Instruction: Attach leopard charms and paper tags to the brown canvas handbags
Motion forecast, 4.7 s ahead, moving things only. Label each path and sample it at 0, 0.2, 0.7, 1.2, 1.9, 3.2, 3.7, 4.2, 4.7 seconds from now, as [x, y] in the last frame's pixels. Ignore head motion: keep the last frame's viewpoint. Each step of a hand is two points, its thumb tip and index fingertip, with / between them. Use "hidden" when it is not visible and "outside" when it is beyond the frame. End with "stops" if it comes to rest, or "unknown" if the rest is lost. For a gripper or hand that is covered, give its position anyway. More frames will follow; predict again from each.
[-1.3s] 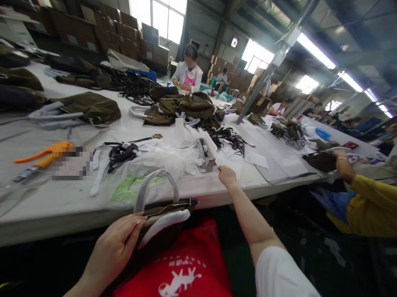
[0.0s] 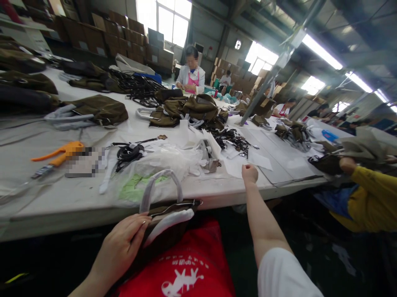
brown canvas handbag with wrapped handles: [163, 229] [163, 228] [165, 227] [165, 225] [160, 233] [162, 235] [157, 235] [159, 232] [152, 240]
left hand: [147, 228]/[151, 221] [148, 227]/[152, 220] [152, 226]/[154, 222] [150, 225]/[154, 220] [152, 224]/[158, 222] [153, 223]/[160, 219] [152, 225]/[158, 224] [150, 224]/[155, 223] [147, 223]/[153, 221]
right hand: [244, 166]/[244, 168] [238, 165]/[239, 166] [216, 167]/[218, 170] [227, 151]/[222, 157] [163, 214]/[163, 217] [156, 226]/[151, 221] [147, 222]/[149, 215] [161, 198]/[171, 207] [157, 219]/[158, 221]

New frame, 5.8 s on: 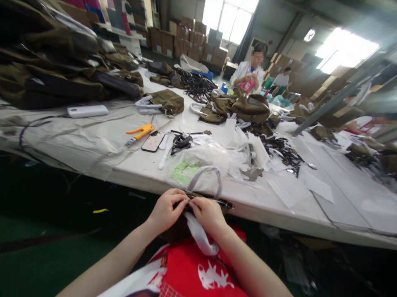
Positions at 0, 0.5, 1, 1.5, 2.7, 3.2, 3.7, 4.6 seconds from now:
brown canvas handbag with wrapped handles: [185, 224] [181, 224] [181, 214] [185, 214] [187, 219] [187, 220] [187, 219] [191, 222]
coiled black strap: [182, 141] [182, 141] [184, 141] [185, 141] [191, 165] [196, 170] [195, 174] [196, 175]
left hand: [186, 200]/[190, 203] [182, 201]/[181, 206] [178, 147]/[181, 144] [184, 144]/[183, 143] [165, 171]/[165, 171] [184, 190]/[188, 188] [186, 190]/[186, 191] [202, 199]/[201, 201]
right hand: [192, 205]/[190, 210] [190, 203]/[187, 195] [187, 203]/[182, 211] [189, 203]/[184, 211] [192, 202]/[188, 209] [193, 202]/[191, 210] [196, 200]/[197, 197] [203, 198]/[201, 198]

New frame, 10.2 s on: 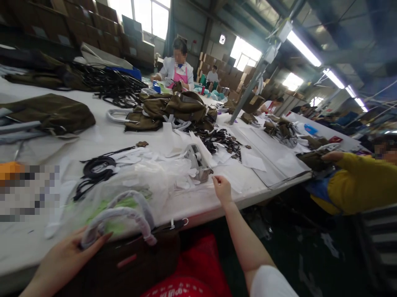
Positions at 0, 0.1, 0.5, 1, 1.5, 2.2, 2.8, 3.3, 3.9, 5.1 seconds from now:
leopard charm with black cord and ring: [140, 144] [140, 144] [140, 144] [138, 144] [116, 131] [184, 228] [175, 271] [169, 261] [159, 279] [171, 267]
right hand: [215, 178]/[214, 180] [214, 174]/[213, 175] [192, 202]/[193, 201] [193, 203]/[190, 204] [193, 202]/[190, 204] [184, 247]/[177, 245] outside/[173, 293] [173, 284]/[168, 273] [176, 261]/[168, 257] [180, 264]/[176, 268]

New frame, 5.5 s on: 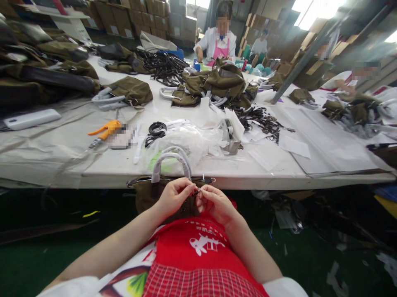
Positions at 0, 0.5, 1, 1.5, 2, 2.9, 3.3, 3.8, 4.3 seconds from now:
leopard charm with black cord and ring: [197, 195] [191, 195] [187, 190] [184, 193] [184, 191] [184, 193] [182, 194] [188, 195] [182, 189]
left hand: [195, 183]/[195, 189] [190, 170]/[189, 171] [191, 177]/[187, 178] [185, 176]/[182, 178] [184, 176]/[181, 179] [184, 177]/[181, 181] [185, 181]/[183, 186] [182, 200]/[183, 202] [177, 183]/[171, 184]
right hand: [203, 191]/[202, 196] [194, 193]/[195, 198] [187, 184]/[186, 189] [188, 189]/[187, 190] [187, 189]/[184, 192] [186, 192]/[185, 198] [184, 194]/[183, 198] [187, 191]/[185, 194] [187, 187]/[184, 193]

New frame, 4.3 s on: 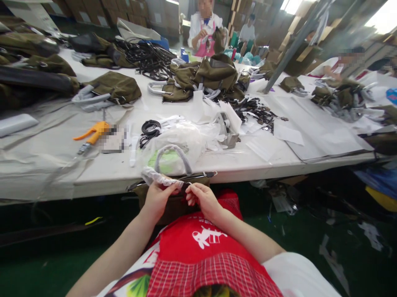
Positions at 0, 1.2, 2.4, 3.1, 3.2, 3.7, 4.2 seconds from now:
brown canvas handbag with wrapped handles: [170, 202] [159, 203] stops
leopard charm with black cord and ring: [185, 188] [180, 192] [182, 192] [179, 194] stops
left hand: [180, 183]/[173, 185] [178, 195]/[175, 191] [179, 192]/[176, 191] [176, 194]/[174, 190] [178, 195]/[175, 191] [178, 193]/[178, 195] [178, 194]/[180, 195]
right hand: [190, 186]/[188, 192] [188, 197]/[184, 194] [217, 161]/[214, 163] [191, 186]/[192, 189] [188, 188]/[188, 191] [186, 188]/[184, 190] [184, 188]/[182, 191]

